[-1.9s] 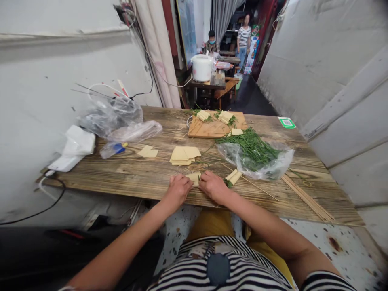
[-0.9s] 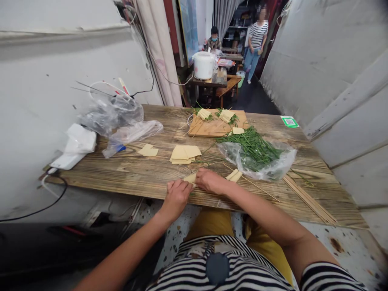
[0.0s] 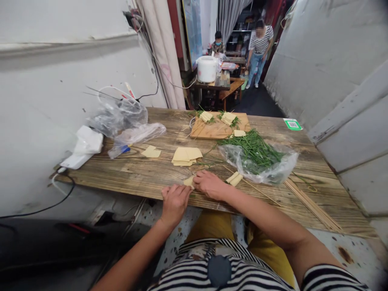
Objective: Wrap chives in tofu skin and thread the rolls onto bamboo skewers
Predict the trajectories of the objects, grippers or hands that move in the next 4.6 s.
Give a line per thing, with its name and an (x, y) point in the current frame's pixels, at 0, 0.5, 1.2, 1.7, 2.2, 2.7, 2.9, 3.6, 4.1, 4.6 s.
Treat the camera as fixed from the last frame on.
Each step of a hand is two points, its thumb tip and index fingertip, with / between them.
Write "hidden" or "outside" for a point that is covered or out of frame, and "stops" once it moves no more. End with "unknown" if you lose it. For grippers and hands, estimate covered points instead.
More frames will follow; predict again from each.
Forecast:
tofu skin chive roll: (189, 182) (191, 181) (191, 180) (190, 180) (191, 178) (193, 177) stops
bamboo skewer with tofu rolls: (235, 179) (235, 179) (235, 179) (235, 179) (235, 179) (235, 179) (234, 178) (212, 190) (209, 191) (209, 191)
left hand: (191, 190)/(192, 188) (190, 190)/(192, 188) (189, 190)/(194, 187) (188, 193)/(193, 184) (187, 190)/(192, 180) (188, 182)/(193, 178) (191, 180)/(193, 178) (191, 178)/(193, 176) (195, 179)/(193, 180) (195, 178)/(192, 180)
right hand: (194, 187)/(199, 189) (196, 189)/(195, 187) (195, 186)/(196, 186) (195, 188)/(193, 185) (197, 189)/(190, 180) (197, 181)/(190, 173) (230, 184)/(226, 183) (233, 197)/(228, 200) (228, 198)/(224, 202) (228, 199)/(223, 201)

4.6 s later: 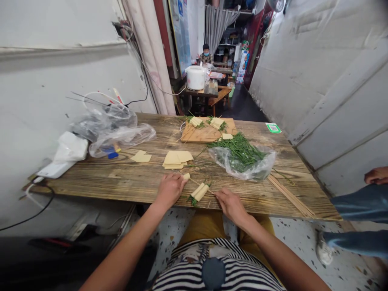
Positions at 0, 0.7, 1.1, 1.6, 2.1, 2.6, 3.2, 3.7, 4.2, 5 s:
tofu skin chive roll: (186, 177) (185, 177) (185, 177) (184, 177) (184, 177) (196, 175) (216, 178) hidden hidden hidden
bamboo skewer with tofu rolls: (200, 192) (200, 192) (200, 192) (196, 190) (188, 183) (201, 179) (222, 179) (211, 178) stops
flat tofu skin sheet: (178, 157) (178, 157) (178, 157) (178, 157) (178, 157) (178, 157) (178, 157) (175, 157) (175, 158) (187, 158)
left hand: (186, 180)/(183, 182) (184, 179)/(184, 181) (183, 179)/(184, 181) (183, 179)/(184, 182) (183, 179)/(184, 182) (193, 179)/(196, 175) (200, 183)/(207, 178) (174, 176)/(177, 173) (175, 176)/(179, 173) (185, 153)/(186, 152)
right hand: (218, 197)/(214, 200) (218, 197)/(215, 201) (217, 197)/(213, 201) (214, 197)/(211, 201) (205, 189)/(202, 192) (217, 184)/(213, 188) (223, 184)/(222, 187) (185, 162)/(186, 164) (186, 162)/(186, 164) (187, 149)/(191, 155)

